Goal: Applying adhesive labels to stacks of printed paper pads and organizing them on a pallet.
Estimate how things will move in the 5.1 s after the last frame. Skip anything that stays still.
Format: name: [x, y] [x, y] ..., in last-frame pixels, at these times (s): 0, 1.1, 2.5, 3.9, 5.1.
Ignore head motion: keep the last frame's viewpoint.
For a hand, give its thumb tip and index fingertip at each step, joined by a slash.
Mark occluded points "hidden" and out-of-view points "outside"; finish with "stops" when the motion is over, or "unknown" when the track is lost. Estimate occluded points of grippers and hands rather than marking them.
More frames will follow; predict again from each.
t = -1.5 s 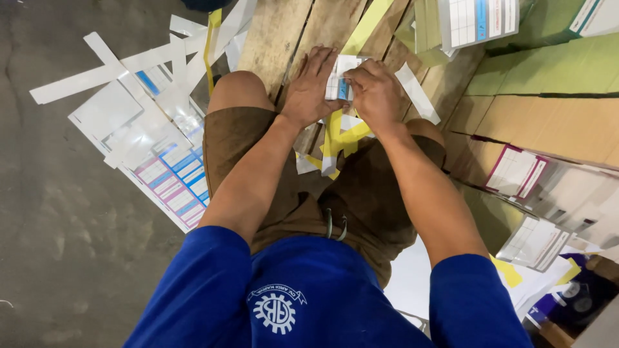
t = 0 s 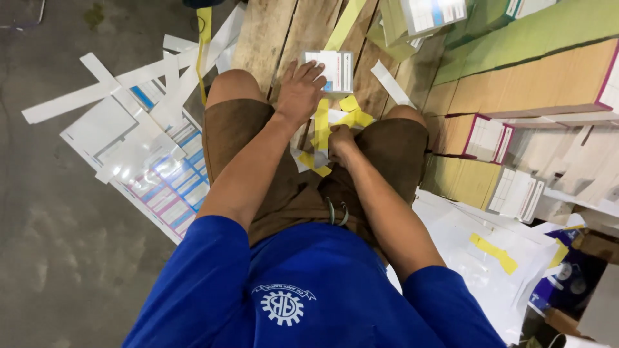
stack of grey-bordered printed labels: [329, 72] [322, 65] [318, 70] [321, 75] [335, 56]
long yellow and white paper strip: [322, 124] [327, 84] [319, 64] [325, 68] [337, 55]
left hand: [322, 94]/[323, 82] [311, 102]/[316, 85] [321, 83]/[315, 84] [323, 80]/[311, 80] [329, 58]/[314, 62]
right hand: [331, 136]/[330, 129] [334, 90]/[329, 84] [326, 65]/[330, 58] [327, 61]/[340, 62] [348, 48]/[345, 51]

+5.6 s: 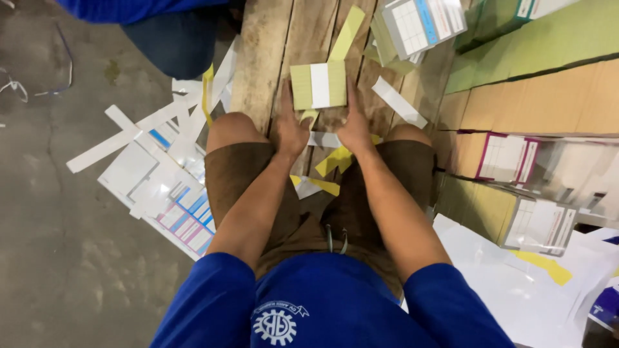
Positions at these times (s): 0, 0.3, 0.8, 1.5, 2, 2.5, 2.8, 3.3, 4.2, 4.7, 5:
stack of grey-bordered printed labels: [318, 85] [317, 84] [319, 87] [528, 265] outside outside outside outside outside outside outside
long yellow and white paper strip: [319, 85] [317, 84] [320, 87] [525, 259] outside outside outside outside outside outside outside
left hand: [311, 120]/[285, 82] [309, 121]/[272, 81] [306, 116]/[293, 92] [423, 246]/[416, 220] outside [580, 282]/[573, 279] [611, 294]/[605, 288] outside/[595, 293] [434, 232]/[444, 223] [361, 193]/[371, 182] [356, 191]/[366, 180]
right hand: [329, 120]/[351, 77] [327, 115]/[355, 70] [328, 113]/[343, 72] [469, 249]/[522, 200] outside outside outside outside outside [567, 279]/[596, 266] [575, 284]/[598, 274]

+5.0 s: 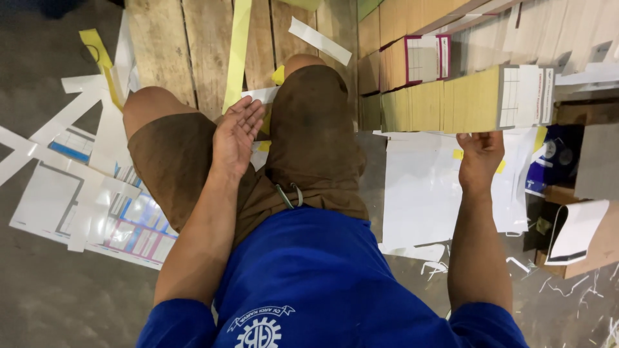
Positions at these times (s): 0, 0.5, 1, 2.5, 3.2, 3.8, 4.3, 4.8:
stack of grey-bordered printed labels: [515, 98] [512, 98] [513, 98] [533, 100] [483, 127] hidden hidden hidden
long yellow and white paper strip: [528, 96] [524, 96] [525, 97] [541, 98] [492, 125] hidden hidden hidden
left hand: [240, 111]/[250, 99] [241, 110]/[252, 99] [243, 112]/[252, 100] [459, 137]/[455, 117] [303, 131]/[298, 114] [69, 194]/[49, 208] [142, 190]/[86, 234] [134, 197]/[83, 240]
right hand: [460, 133]/[475, 117] [457, 134]/[476, 117] [461, 131]/[479, 113] [464, 136]/[474, 130] [347, 155]/[343, 160] [167, 94]/[166, 35] [152, 93]/[146, 30] [143, 87]/[131, 22]

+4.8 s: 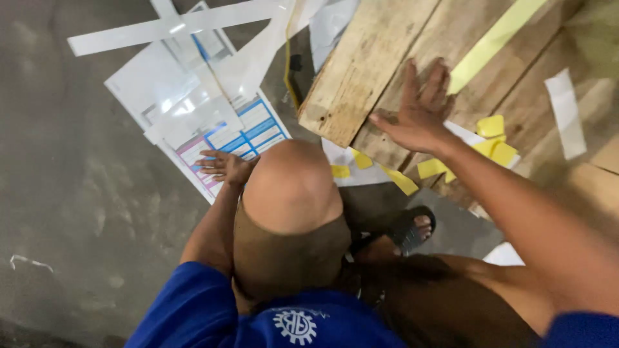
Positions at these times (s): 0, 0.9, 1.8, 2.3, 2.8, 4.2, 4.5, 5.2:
long yellow and white paper strip: hidden [223, 52] [272, 103] [511, 220] [534, 345] outside outside outside
left hand: [259, 154]/[199, 155] [230, 110]/[222, 110] [254, 98]/[245, 73] unknown
right hand: [370, 120]/[416, 59] [458, 141]/[459, 131] [437, 134]/[430, 130] [511, 233]/[511, 194] outside [471, 322]/[468, 311] [466, 312]/[469, 304] [471, 307]/[469, 289]

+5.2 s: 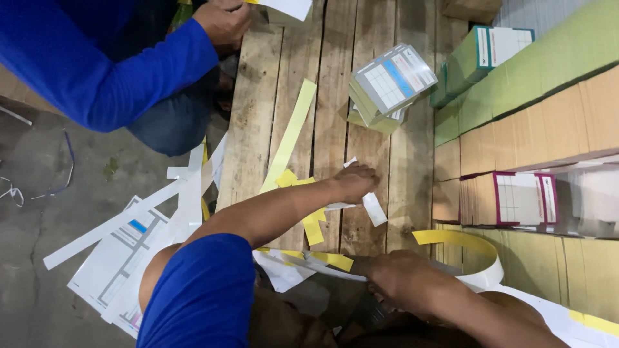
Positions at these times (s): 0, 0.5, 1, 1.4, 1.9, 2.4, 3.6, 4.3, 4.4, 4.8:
long yellow and white paper strip: [474, 278] [459, 239] [447, 273] [362, 295] [379, 210] [349, 240] [324, 217] stops
stack of grey-bordered printed labels: [394, 81] [394, 81] [394, 81] [394, 81] hidden hidden [381, 84] [363, 76] [362, 76] [375, 70]
left hand: [361, 203]/[372, 185] [308, 207]/[315, 196] [366, 208]/[386, 189] [358, 205]/[372, 199] [361, 183]/[371, 175] [304, 110]/[303, 120] [357, 86]/[355, 96] [325, 87]/[332, 90] [323, 87]/[332, 90] [354, 68]/[343, 91]
right hand: [378, 291]/[372, 278] [374, 279]/[364, 264] [363, 335]/[356, 321] [365, 303]/[362, 301] [389, 204]/[372, 215] [347, 245]/[339, 247] unknown

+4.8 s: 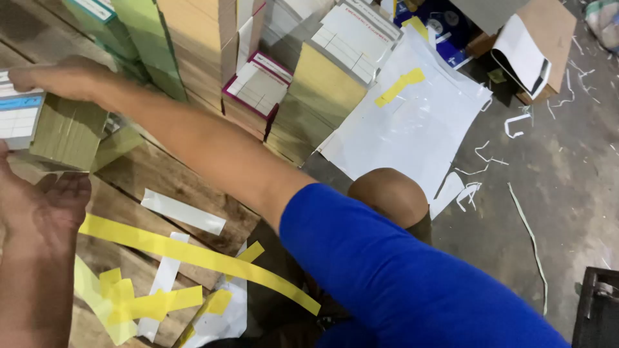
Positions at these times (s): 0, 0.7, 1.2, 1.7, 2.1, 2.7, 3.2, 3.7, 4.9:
stack of grey-bordered printed labels: [39, 121] [74, 282] [110, 270] [116, 272] [118, 263] [125, 246] [131, 251] [136, 249] [138, 246]
left hand: [4, 150]/[51, 166] [67, 338]/outside [140, 301]/[46, 298] [156, 287]/[47, 312] [157, 285]/[59, 305] [146, 280]/[61, 284] [111, 282]/[136, 274] [121, 277]/[134, 273] [35, 287]/[67, 276]
right hand: [17, 83]/[30, 85] [117, 260]/[59, 225] [160, 256]/[97, 226] [161, 267]/[95, 231] [162, 259]/[98, 226] [162, 251]/[106, 215] [139, 244]/[140, 241] [142, 244]/[146, 241] [139, 240]/[126, 225]

